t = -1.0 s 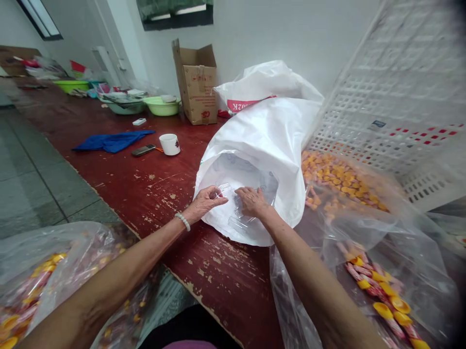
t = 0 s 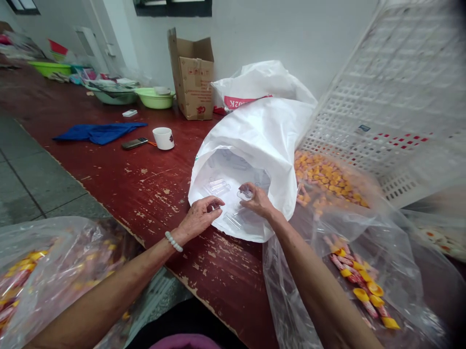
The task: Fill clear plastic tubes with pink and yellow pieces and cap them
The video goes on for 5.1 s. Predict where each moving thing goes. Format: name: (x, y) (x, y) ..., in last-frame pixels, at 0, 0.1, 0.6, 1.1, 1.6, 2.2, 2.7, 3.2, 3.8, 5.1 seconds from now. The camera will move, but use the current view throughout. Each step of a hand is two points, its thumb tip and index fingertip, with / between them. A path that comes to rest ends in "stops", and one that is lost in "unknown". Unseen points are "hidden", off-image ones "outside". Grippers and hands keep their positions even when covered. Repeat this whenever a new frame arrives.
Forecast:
bunch of clear plastic tubes: (245, 196) (245, 196) (227, 222) (228, 220) (230, 225) (227, 252) (254, 268) (262, 279) (271, 292) (293, 315)
pink piece with yellow cap: hidden hidden hidden hidden hidden hidden hidden (358, 281) (286, 296) hidden
left hand: (222, 210)/(224, 206) (226, 205)/(227, 202) (229, 216)/(241, 221) (228, 223)/(233, 208) (231, 227)/(229, 213) (237, 272)/(239, 249) (265, 290)/(261, 260) (285, 309)/(278, 281) (286, 326)/(285, 300) (293, 337)/(296, 324)
right hand: (244, 202)/(240, 191) (241, 202)/(238, 190) (237, 223)/(224, 209) (240, 219)/(238, 202) (233, 233)/(230, 213) (225, 265)/(232, 251) (281, 277)/(277, 272) (357, 292)/(354, 288) (267, 340)/(283, 292) (335, 339)/(339, 307)

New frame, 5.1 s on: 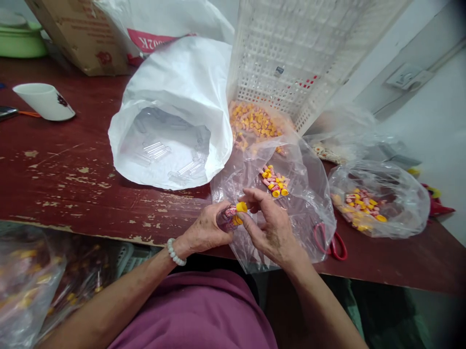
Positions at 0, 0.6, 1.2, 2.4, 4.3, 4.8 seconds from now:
bunch of clear plastic tubes: (229, 218) (219, 210) (228, 214) (212, 207) outside outside
pink piece with yellow cap: hidden (272, 184) (256, 202) hidden hidden hidden
left hand: (230, 231)/(230, 222) (230, 225)/(228, 213) (229, 228)/(231, 218) (226, 221)/(222, 213) (7, 258)/(8, 253) outside
right hand: (246, 213)/(245, 193) (270, 189)/(271, 188) (257, 203)/(255, 197) (275, 184)/(275, 185) unknown

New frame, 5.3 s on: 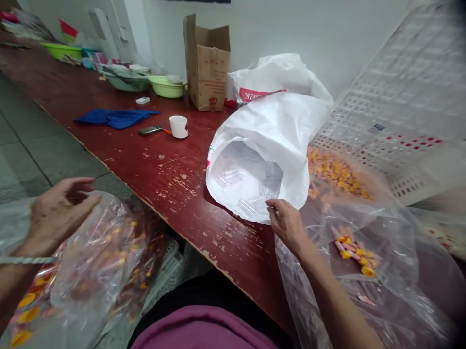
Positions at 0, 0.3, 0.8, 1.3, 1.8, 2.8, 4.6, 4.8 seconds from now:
bunch of clear plastic tubes: hidden hidden hidden (256, 205) (261, 223) (230, 211) (277, 260) (277, 259)
pink piece with yellow cap: hidden hidden hidden hidden hidden hidden (350, 255) (307, 259)
left hand: (119, 190)/(113, 181) (239, 188)/(243, 189) (271, 207)/(259, 195) (252, 213)/(258, 198) (253, 238)/(264, 215) (236, 216)/(239, 209) (288, 279)/(282, 263) (286, 280)/(284, 265)
right hand: (267, 209)/(262, 206) (249, 216)/(249, 212) (269, 231)/(267, 221) (272, 224)/(274, 214) (258, 228)/(259, 211) (256, 200)/(248, 192) (339, 253)/(329, 238) (315, 269)/(298, 250)

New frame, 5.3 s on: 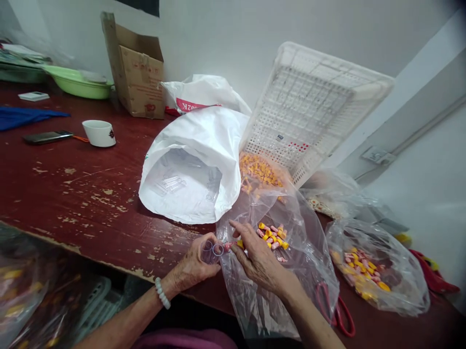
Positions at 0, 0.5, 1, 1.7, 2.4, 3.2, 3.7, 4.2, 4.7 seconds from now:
bunch of clear plastic tubes: (213, 251) (208, 244) (204, 241) (221, 256) (219, 257) (227, 263) (218, 253) (224, 255) (222, 258)
pink piece with yellow cap: (234, 245) (224, 240) (216, 239) hidden hidden hidden hidden hidden hidden
left hand: (221, 266)/(219, 254) (221, 263)/(214, 249) (215, 258)/(209, 246) (225, 264)/(227, 256) (215, 264)/(222, 252) (218, 270)/(232, 235) (217, 265)/(224, 230) (222, 270)/(229, 234) (225, 276)/(228, 237)
right hand: (234, 247)/(229, 226) (235, 250)/(228, 240) (262, 244)/(256, 237) (245, 260)/(234, 244) (262, 232)/(263, 231) (248, 268)/(229, 253) (264, 222)/(263, 220) (244, 242)/(246, 237) (219, 279)/(222, 254)

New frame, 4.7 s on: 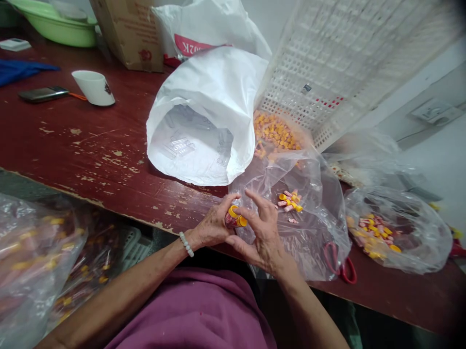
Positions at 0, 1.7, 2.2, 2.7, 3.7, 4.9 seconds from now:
bunch of clear plastic tubes: (235, 216) (61, 228) outside hidden hidden hidden
bunch of clear plastic tubes: hidden hidden hidden hidden (187, 149) (182, 176)
left hand: (238, 232)/(241, 198) (84, 259)/(63, 246) outside (66, 148)/(72, 136) (161, 160)/(170, 156) (190, 177)/(192, 169)
right hand: (233, 234)/(236, 213) (138, 265)/(141, 199) (153, 245)/(138, 225) (201, 150)/(190, 141) (188, 154)/(184, 147) (179, 190)/(190, 158)

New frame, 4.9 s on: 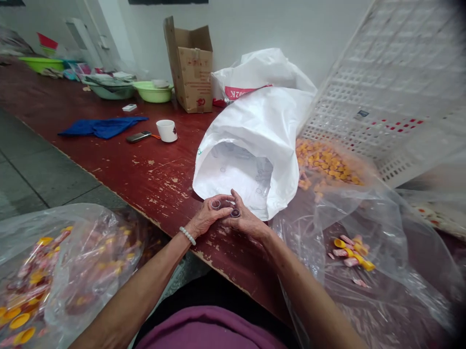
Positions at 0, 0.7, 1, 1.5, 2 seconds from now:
bunch of clear plastic tubes: (226, 207) (236, 212) (244, 216) (239, 223) (242, 225)
pink piece with yellow cap: hidden hidden hidden (347, 257) (268, 231)
left hand: (234, 211)/(235, 201) (249, 231)/(246, 201) (253, 226)/(248, 209) (247, 236)/(250, 219) (248, 235)/(252, 220)
right hand: (222, 222)/(232, 189) (232, 203)/(249, 188) (247, 224)/(264, 200) (354, 265)/(350, 257) (267, 234)/(267, 226)

